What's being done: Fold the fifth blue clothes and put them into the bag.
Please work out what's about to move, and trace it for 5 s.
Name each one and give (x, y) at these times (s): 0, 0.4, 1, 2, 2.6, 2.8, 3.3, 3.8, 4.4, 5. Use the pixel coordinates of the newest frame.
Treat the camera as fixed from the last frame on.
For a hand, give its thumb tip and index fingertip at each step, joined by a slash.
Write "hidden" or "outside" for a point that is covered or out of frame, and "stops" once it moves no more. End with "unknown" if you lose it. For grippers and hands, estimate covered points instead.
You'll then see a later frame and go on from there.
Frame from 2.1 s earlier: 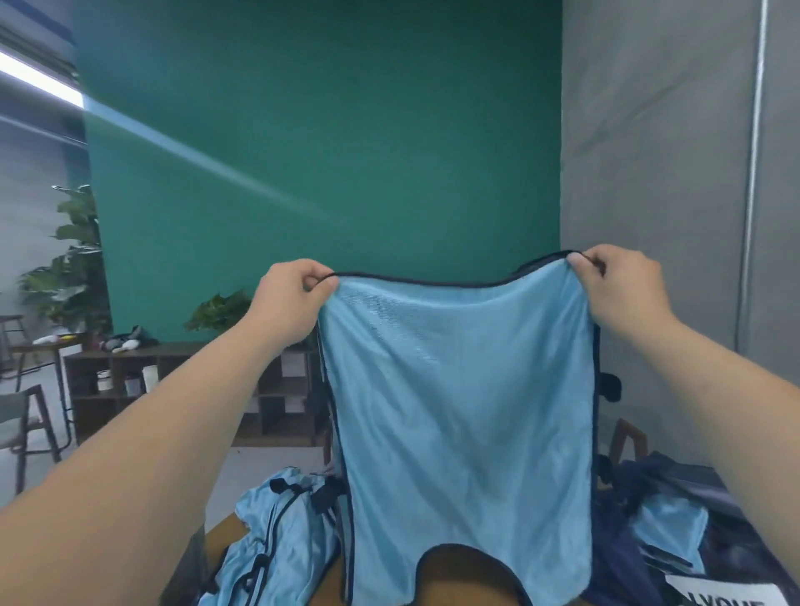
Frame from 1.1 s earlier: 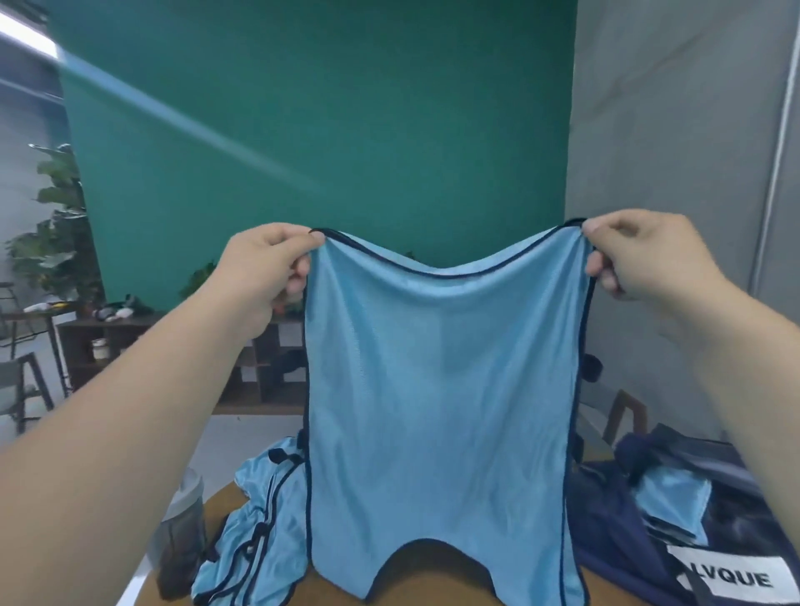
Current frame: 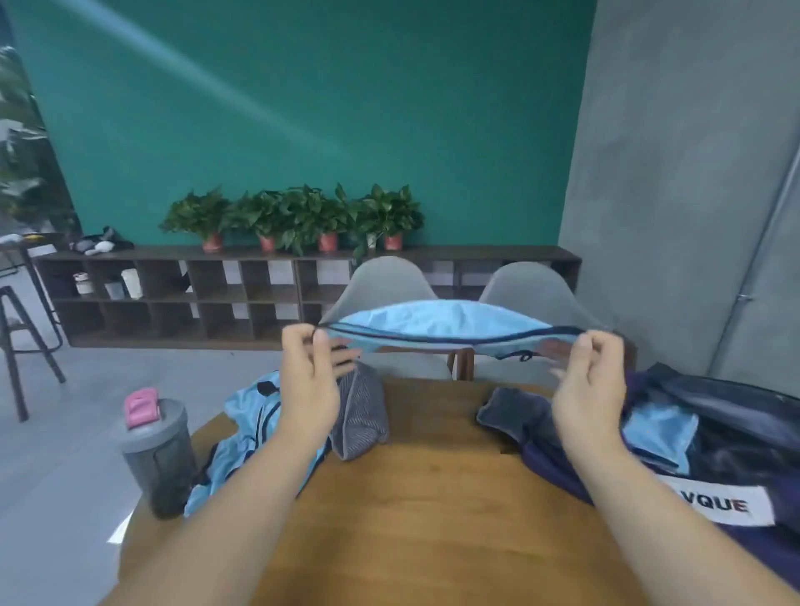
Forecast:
light blue sports vest with dark trim: (444, 321) (442, 436) (430, 448) (451, 572) (445, 582) (450, 576) (447, 577) outside outside outside
left hand: (319, 331)/(323, 338) (340, 493)/(330, 500) (309, 515)/(305, 511) (291, 581)/(280, 604) (328, 550)/(310, 567) (325, 507)/(312, 532) (331, 513)/(329, 494) (325, 509)/(332, 491) (383, 504)/(364, 473) (382, 504)/(361, 470)
right hand: (587, 337)/(576, 338) (562, 496)/(562, 507) (553, 518)/(552, 513) (641, 580)/(634, 579) (568, 557)/(571, 558) (570, 521)/(572, 523) (546, 518)/(550, 505) (547, 501)/(555, 500) (500, 501)/(505, 474) (486, 498)/(495, 471)

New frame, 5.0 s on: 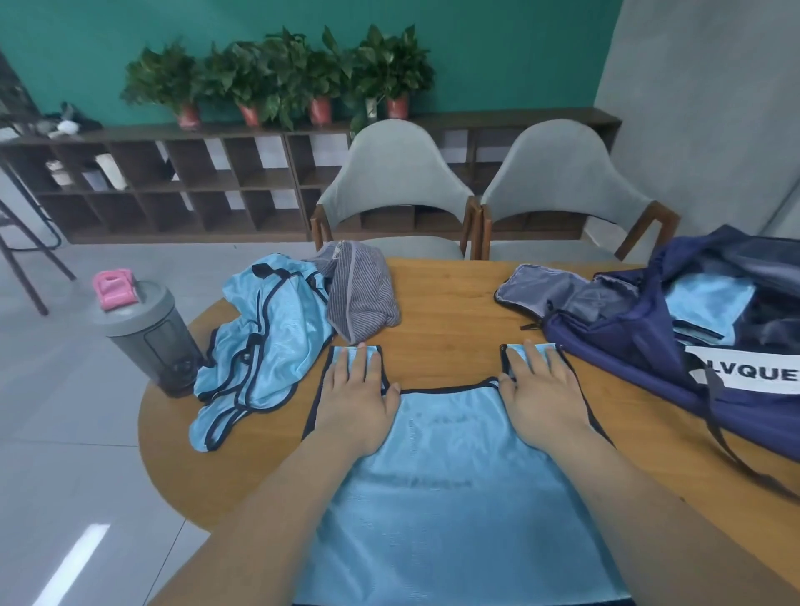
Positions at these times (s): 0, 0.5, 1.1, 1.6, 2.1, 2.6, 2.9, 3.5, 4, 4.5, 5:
light blue sports vest with dark trim: (452, 485) (458, 475) (466, 477) (465, 479) (455, 445) (454, 437) (456, 438) (460, 458) (448, 444) (451, 443) (440, 442)
left hand: (395, 380)/(371, 348) (378, 378)/(370, 356) (342, 397)/(334, 395) (332, 396)/(334, 385) (335, 370)/(333, 360) (339, 369)/(340, 352) (412, 382)/(391, 349) (386, 391)/(370, 362) (416, 433)/(388, 389) (378, 415)/(355, 380) (606, 489)/(599, 436)
right hand: (503, 373)/(512, 347) (529, 379)/(528, 357) (554, 382)/(562, 380) (569, 383)/(569, 373) (557, 353)/(560, 348) (568, 359)/(553, 335) (487, 372)/(507, 347) (524, 393)/(535, 364) (462, 433)/(484, 396) (546, 425)/(537, 397) (650, 480)/(644, 457)

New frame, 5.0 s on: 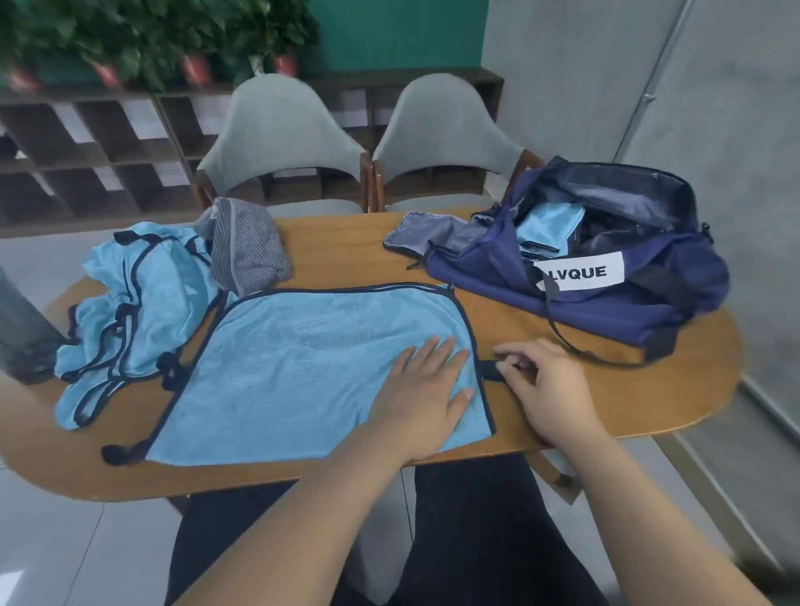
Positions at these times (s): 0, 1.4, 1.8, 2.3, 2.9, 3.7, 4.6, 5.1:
light blue sports vest with dark trim: (328, 372) (328, 372) (326, 372) (326, 372) (324, 378) (331, 377) (329, 384) (288, 408)
left hand: (468, 383)/(464, 343) (461, 379)/(459, 343) (463, 380)/(459, 346) (490, 406)/(468, 348) (482, 415)/(456, 357) (474, 453)/(486, 434) (287, 390)/(276, 377) (174, 442)/(166, 429)
right hand: (502, 369)/(495, 351) (478, 397)/(488, 419) (492, 417)/(504, 416) (533, 355)/(517, 355) (439, 328)/(428, 307) (460, 311)/(461, 296) (358, 242)/(360, 245) (274, 296)/(274, 296)

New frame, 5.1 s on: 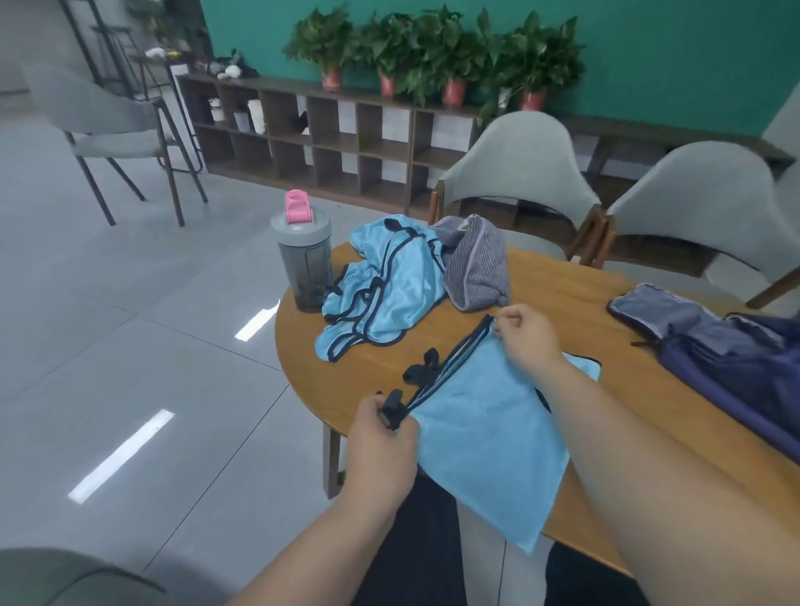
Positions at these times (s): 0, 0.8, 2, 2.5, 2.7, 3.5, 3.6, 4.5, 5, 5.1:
light blue sports vest with dark trim: (488, 431) (513, 405) (531, 395) (537, 396) (542, 397) (547, 406) (549, 408) (565, 413) (555, 408) (556, 408)
left hand: (406, 415)/(402, 401) (438, 344)/(432, 337) (523, 398)/(498, 347) (504, 370)/(488, 336) (512, 371)/(487, 332) (539, 387)/(513, 333) (541, 386)/(517, 334) (540, 411)/(535, 350) (615, 487)/(616, 409) (623, 492)/(624, 411)
right hand: (497, 320)/(496, 319) (570, 378)/(585, 355) (523, 385)/(516, 354) (521, 367)/(514, 344) (534, 367)/(528, 348) (573, 392)/(582, 358) (577, 391)/(585, 359) (663, 409)/(648, 383) (656, 405)/(659, 393) (661, 401)/(660, 393)

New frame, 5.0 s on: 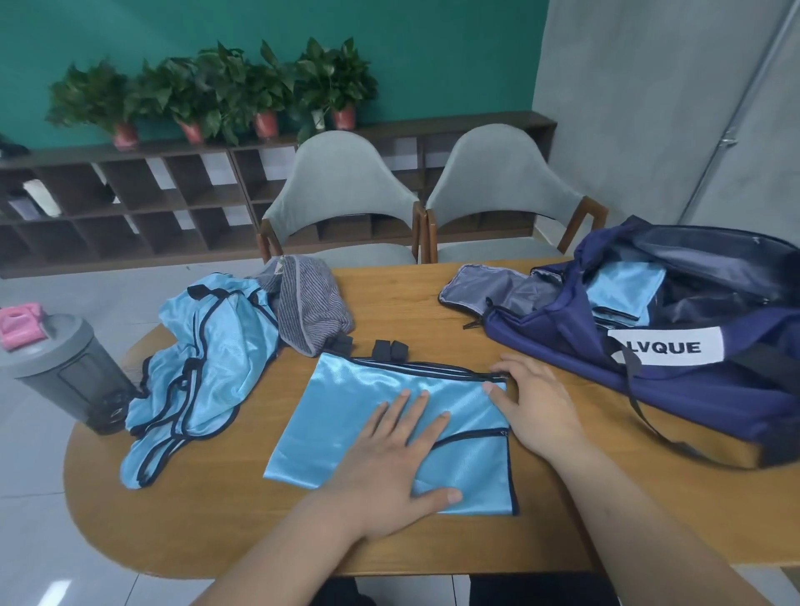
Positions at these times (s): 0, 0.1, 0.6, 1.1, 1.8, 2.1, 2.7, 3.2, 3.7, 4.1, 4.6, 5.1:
light blue sports vest with dark trim: (402, 427) (402, 428) (396, 425) (401, 427) (411, 424) (391, 417) (358, 436) (367, 418) (368, 395) (379, 394) (386, 396) (390, 396)
left hand: (461, 490)/(449, 408) (467, 492)/(454, 407) (533, 544)/(517, 499) (514, 542)/(515, 525) (514, 482)/(524, 472) (460, 451)/(476, 442) (298, 456)/(291, 447) (298, 446)/(288, 442) (349, 456)/(350, 420) (350, 463)/(351, 436) (350, 463)/(350, 450) (377, 444)/(378, 407)
right hand: (487, 383)/(491, 368) (489, 378)/(491, 368) (482, 384)/(492, 372) (484, 395)/(497, 384) (496, 364)/(512, 354) (460, 335)/(473, 320) (345, 348)/(349, 341) (344, 386)/(338, 357) (379, 407)/(374, 382) (420, 456)/(422, 433) (448, 449)/(440, 440) (452, 452)/(448, 447)

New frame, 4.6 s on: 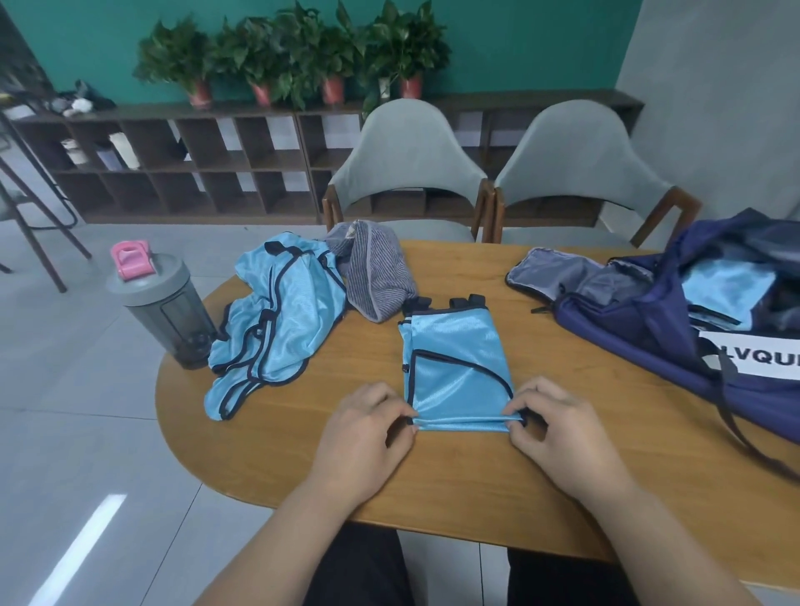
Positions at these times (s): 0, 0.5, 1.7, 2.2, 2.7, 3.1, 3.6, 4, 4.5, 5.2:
left hand: (416, 427)/(416, 415) (444, 413)/(445, 377) (436, 352)/(422, 319) (427, 390)/(439, 365) (431, 408)/(436, 393) (427, 387)/(422, 377) (407, 341)/(408, 342) (407, 358)/(412, 359) (409, 348)/(414, 355) (450, 378)/(436, 338)
right hand: (513, 428)/(508, 418) (517, 432)/(517, 426) (461, 361)/(465, 328) (478, 431)/(477, 384) (485, 424)/(491, 405) (510, 393)/(509, 374) (481, 335)/(475, 327) (481, 351)/(478, 354) (477, 341)/(482, 352) (485, 348)/(486, 345)

